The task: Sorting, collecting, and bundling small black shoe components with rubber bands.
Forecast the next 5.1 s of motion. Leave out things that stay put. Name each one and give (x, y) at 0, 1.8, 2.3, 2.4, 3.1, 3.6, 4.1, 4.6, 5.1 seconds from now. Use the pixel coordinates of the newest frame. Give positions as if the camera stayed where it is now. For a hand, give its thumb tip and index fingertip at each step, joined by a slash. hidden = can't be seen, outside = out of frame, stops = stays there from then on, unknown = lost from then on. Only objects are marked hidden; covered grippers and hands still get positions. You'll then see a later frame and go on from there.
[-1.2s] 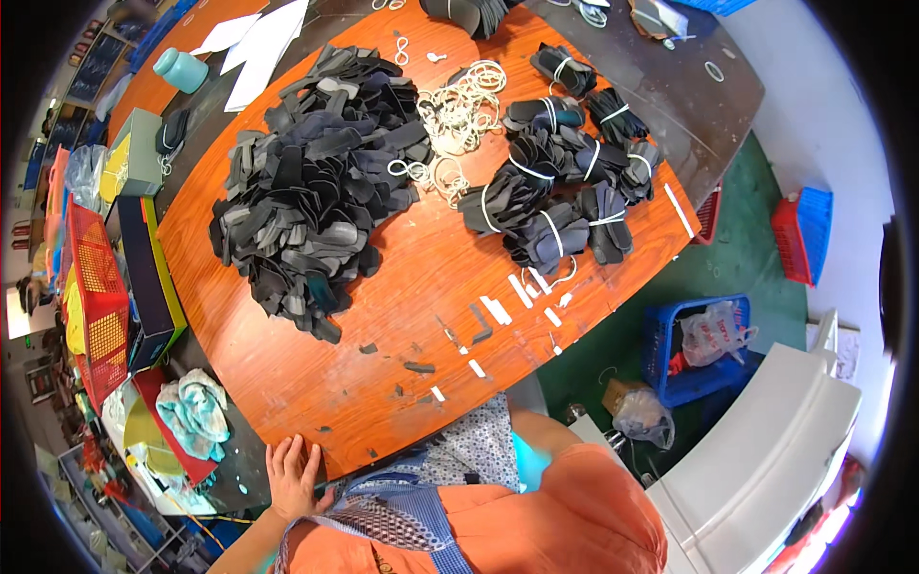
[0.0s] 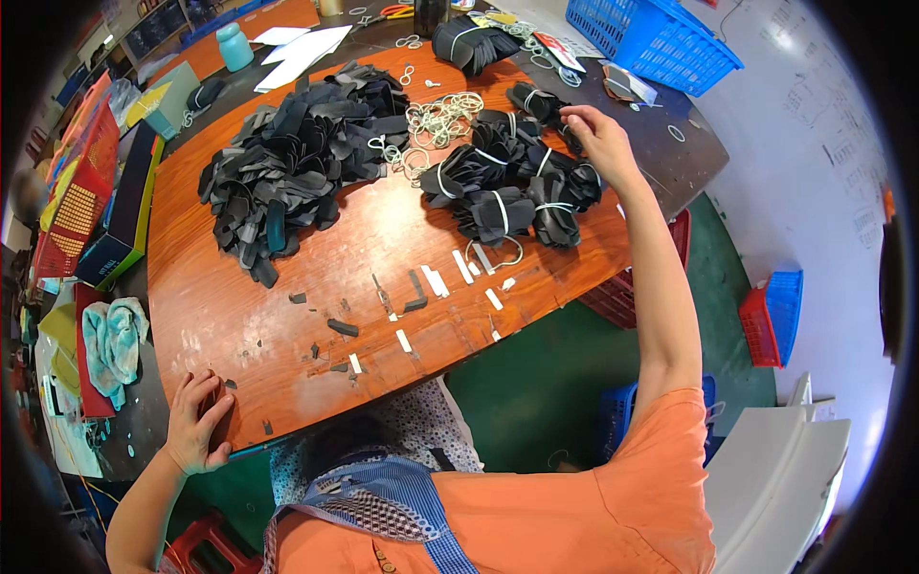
stack of black shoe pieces: hidden hidden hidden hidden (212, 323) (265, 351) (263, 360) (288, 321) (283, 336)
rubber-banded bundle of black pieces: (576, 133) (593, 116) stops
left hand: (230, 447)/(227, 401) (234, 452)/(231, 407) (249, 337)/(244, 318) (272, 301)/(266, 281) (208, 338)/(209, 326) (260, 355)/(251, 336) (262, 368)/(251, 356) (283, 335)/(270, 319) (266, 351)/(264, 339)
right hand: (575, 119)/(571, 117) (471, 169)/(469, 157) (355, 231)/(339, 213) (307, 225)/(281, 203) (298, 320)/(305, 313) (328, 254)/(351, 238) (308, 283)/(305, 258) (334, 255)/(347, 234) (297, 204)/(306, 184)

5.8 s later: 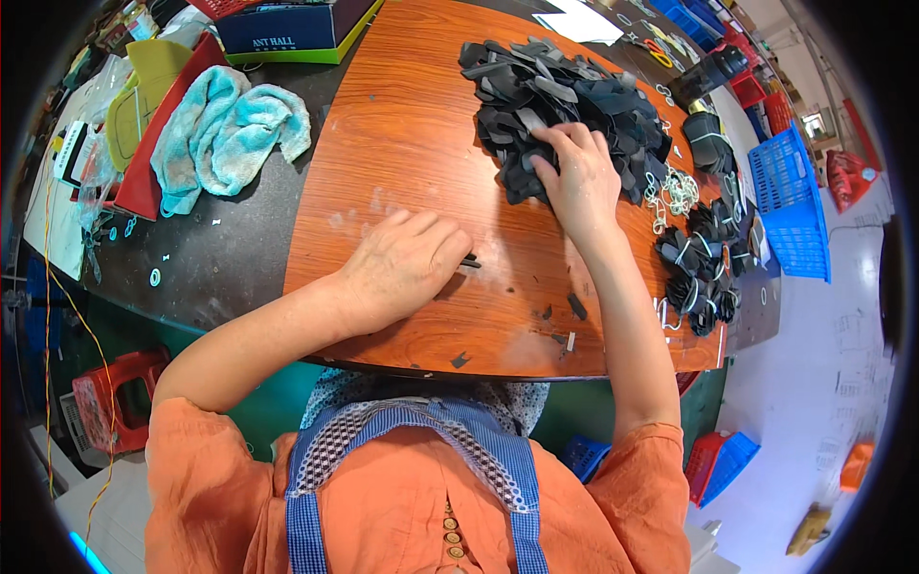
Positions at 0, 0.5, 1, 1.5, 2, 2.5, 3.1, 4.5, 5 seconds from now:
stack of black shoe pieces: (468, 260) (503, 262) (562, 177) (723, 384) (733, 419) (759, 459) (765, 470) (722, 550) outside
left hand: (442, 267)/(448, 253) (456, 258)/(473, 245) (567, 192)/(564, 180) (722, 400)/(719, 391) (732, 434)/(728, 420) (756, 468)/(754, 464) (763, 474)/(763, 471) (722, 551)/(723, 548) outside
right hand: (538, 159)/(537, 141) (510, 246)/(508, 234) (585, 246)/(586, 240) (704, 421)/(709, 412) (737, 445)/(739, 440) (747, 481)/(747, 479) (759, 485)/(758, 485) (712, 552)/(710, 551) outside

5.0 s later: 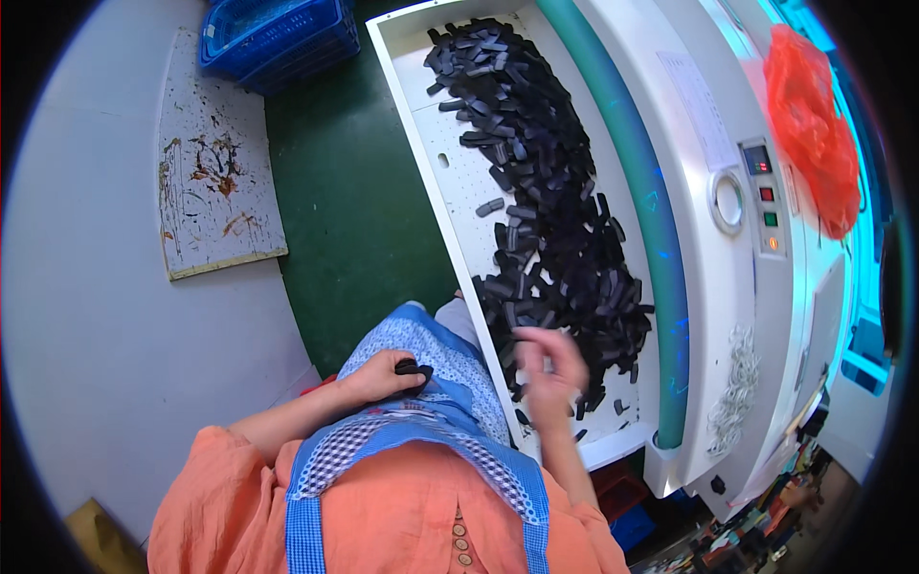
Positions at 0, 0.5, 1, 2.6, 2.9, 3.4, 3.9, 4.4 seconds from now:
stack of black shoe pieces: (412, 373) (438, 286) (404, 255) (410, 267) (415, 267) (422, 250) (438, 252) (476, 253)
left hand: (423, 378)/(415, 380) (444, 296)/(434, 294) (401, 267)/(397, 265) (405, 278)/(404, 271) (407, 275)/(407, 271) (425, 267)/(420, 266) (439, 267)/(433, 262) (476, 270)/(473, 267)

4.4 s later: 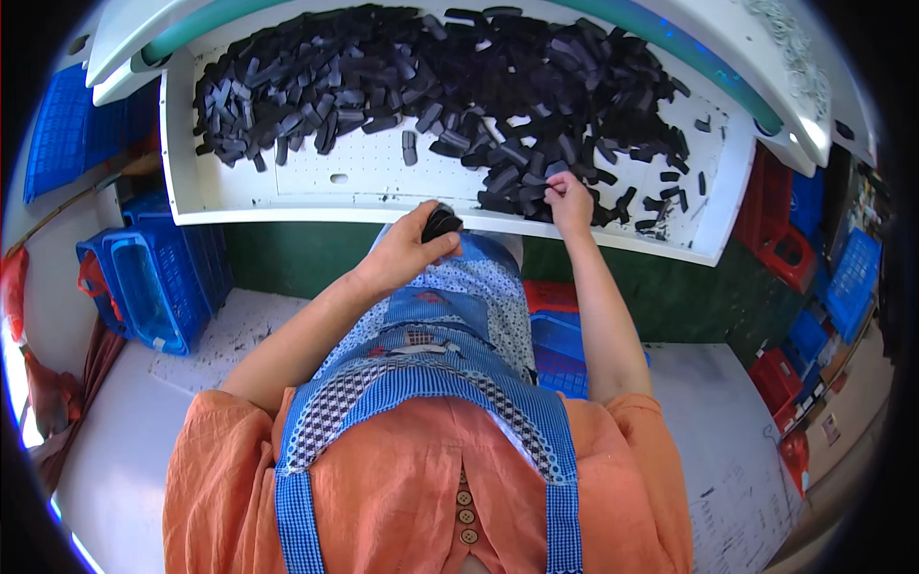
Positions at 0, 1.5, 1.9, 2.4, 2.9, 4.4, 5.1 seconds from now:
stack of black shoe pieces: (441, 224) (481, 177) (482, 185) (488, 281) (464, 193) (456, 183) (462, 193)
left hand: (458, 236)/(454, 230) (499, 179)/(493, 182) (503, 179)/(494, 177) (503, 303)/(503, 295) (483, 193)/(479, 188) (477, 182)/(470, 185) (473, 191)/(473, 188)
right hand: (548, 193)/(550, 183) (539, 177)/(536, 176) (506, 193)/(503, 188) (549, 164)/(554, 154) (516, 166)/(524, 163) (497, 180)/(496, 177) (483, 199)/(483, 196)

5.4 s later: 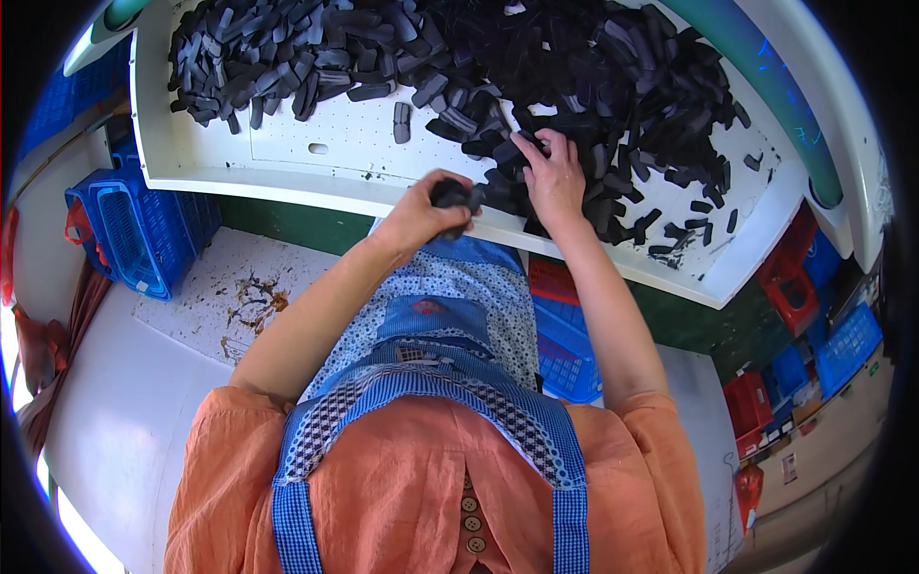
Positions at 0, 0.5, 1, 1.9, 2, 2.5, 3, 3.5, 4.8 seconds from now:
stack of black shoe pieces: (454, 198) (471, 185) (454, 184) (410, 210) (411, 211) (428, 215) (429, 215) (457, 215) (672, 290)
left hand: (468, 215)/(470, 189) (490, 191)/(491, 177) (471, 187)/(465, 174) (438, 225)/(428, 209) (436, 225)/(427, 209) (442, 230)/(436, 211) (447, 233)/(443, 219) (473, 239)/(468, 217) (675, 314)/(675, 294)
right hand: (530, 165)/(523, 144) (517, 164)/(523, 162) (479, 221)/(486, 207) (450, 209)/(456, 203) (450, 211)/(456, 204) (447, 208)/(451, 201) (450, 217)/(452, 206) (481, 220)/(482, 206) (656, 297)/(657, 296)

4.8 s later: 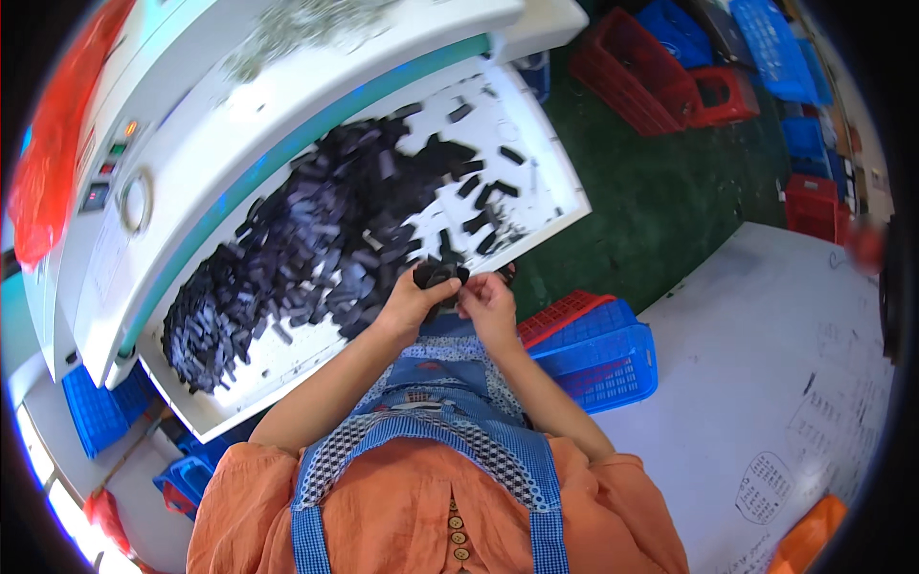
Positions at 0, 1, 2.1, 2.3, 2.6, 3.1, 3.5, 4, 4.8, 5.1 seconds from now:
stack of black shoe pieces: (437, 276) (689, 121) outside outside outside outside outside outside outside outside
left hand: (457, 285)/(455, 272) (695, 147)/(686, 133) outside outside outside outside outside outside outside outside
right hand: (459, 287)/(465, 284) (693, 114)/(686, 107) outside outside outside outside outside outside outside outside

